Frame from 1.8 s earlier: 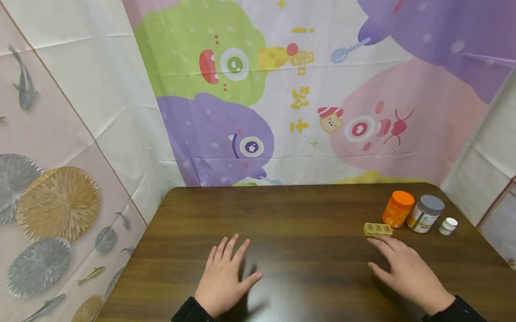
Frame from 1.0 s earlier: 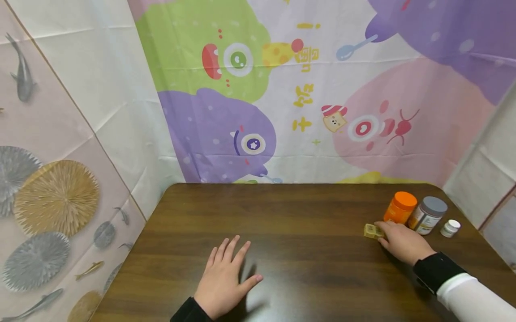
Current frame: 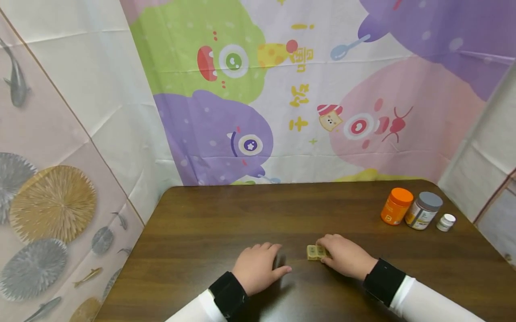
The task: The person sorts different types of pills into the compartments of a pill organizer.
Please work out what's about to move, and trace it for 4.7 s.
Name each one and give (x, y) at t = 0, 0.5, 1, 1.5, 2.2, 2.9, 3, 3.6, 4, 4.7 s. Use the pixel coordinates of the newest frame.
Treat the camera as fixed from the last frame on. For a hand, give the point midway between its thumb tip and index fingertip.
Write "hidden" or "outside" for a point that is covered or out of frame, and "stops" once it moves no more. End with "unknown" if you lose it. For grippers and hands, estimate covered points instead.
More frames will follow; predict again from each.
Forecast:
yellow translucent pill organizer: (319, 253) (308, 259) (310, 258) (310, 255) (310, 254) (311, 253) (311, 253) (301, 247) stops
left hand: (282, 253) (297, 256) (297, 256) (297, 253) (298, 235) (299, 241) (300, 240) (289, 244) (275, 264) (271, 269)
right hand: (314, 248) (304, 255) (303, 254) (302, 252) (303, 252) (303, 252) (303, 252) (313, 244) (368, 203) (385, 194)

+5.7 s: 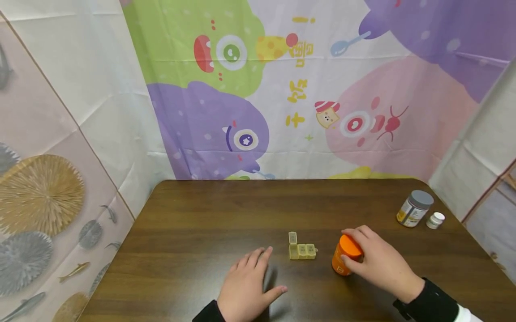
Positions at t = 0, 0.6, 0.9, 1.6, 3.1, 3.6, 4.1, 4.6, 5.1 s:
orange pill bottle: (344, 258) (299, 270) stops
orange bottle cap: (350, 246) (302, 261) (301, 259) (300, 261) stops
left hand: (276, 261) (299, 260) stops
right hand: (335, 242) (288, 258) stops

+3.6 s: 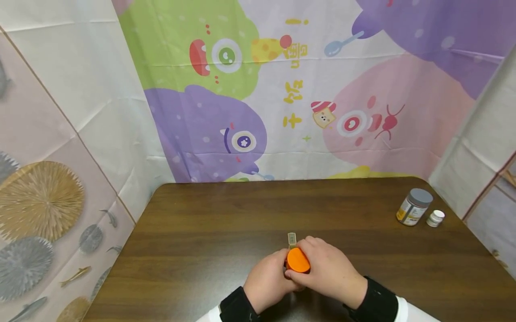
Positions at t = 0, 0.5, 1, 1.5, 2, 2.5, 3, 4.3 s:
orange bottle cap: (298, 260) (298, 262) (298, 261) (297, 263) (298, 261) (297, 263) (315, 254) (340, 264)
right hand: (286, 259) (286, 254) (288, 260) (286, 256) (287, 259) (287, 258) (304, 250) (330, 258)

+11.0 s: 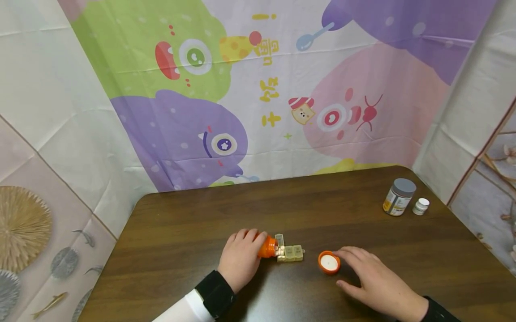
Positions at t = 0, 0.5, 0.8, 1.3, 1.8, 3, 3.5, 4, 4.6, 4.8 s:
orange pill bottle: (264, 247) (264, 246) (264, 244) (262, 240) (271, 262) (284, 284) stops
left hand: (261, 240) (260, 241) (260, 240) (257, 236) (269, 256) (281, 277) (270, 265) (200, 237) (182, 246) (186, 247)
right hand: (329, 263) (329, 264) (329, 263) (327, 263) (320, 258) (315, 258) (313, 259) (316, 258) (325, 257) (325, 257)

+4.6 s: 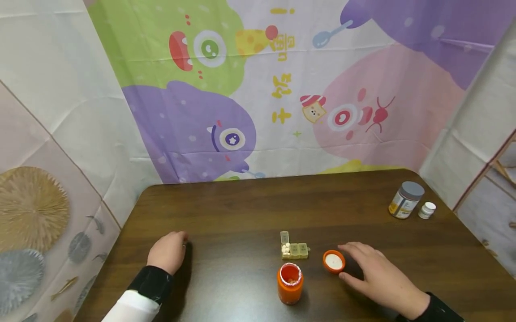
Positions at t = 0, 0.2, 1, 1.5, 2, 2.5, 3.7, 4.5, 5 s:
left hand: (187, 240) (191, 241) (287, 267) (291, 271) (280, 236) (287, 243) (285, 247) (282, 241) unknown
right hand: (331, 256) (332, 256) (336, 262) (336, 263) (338, 265) (339, 265) (338, 268) stops

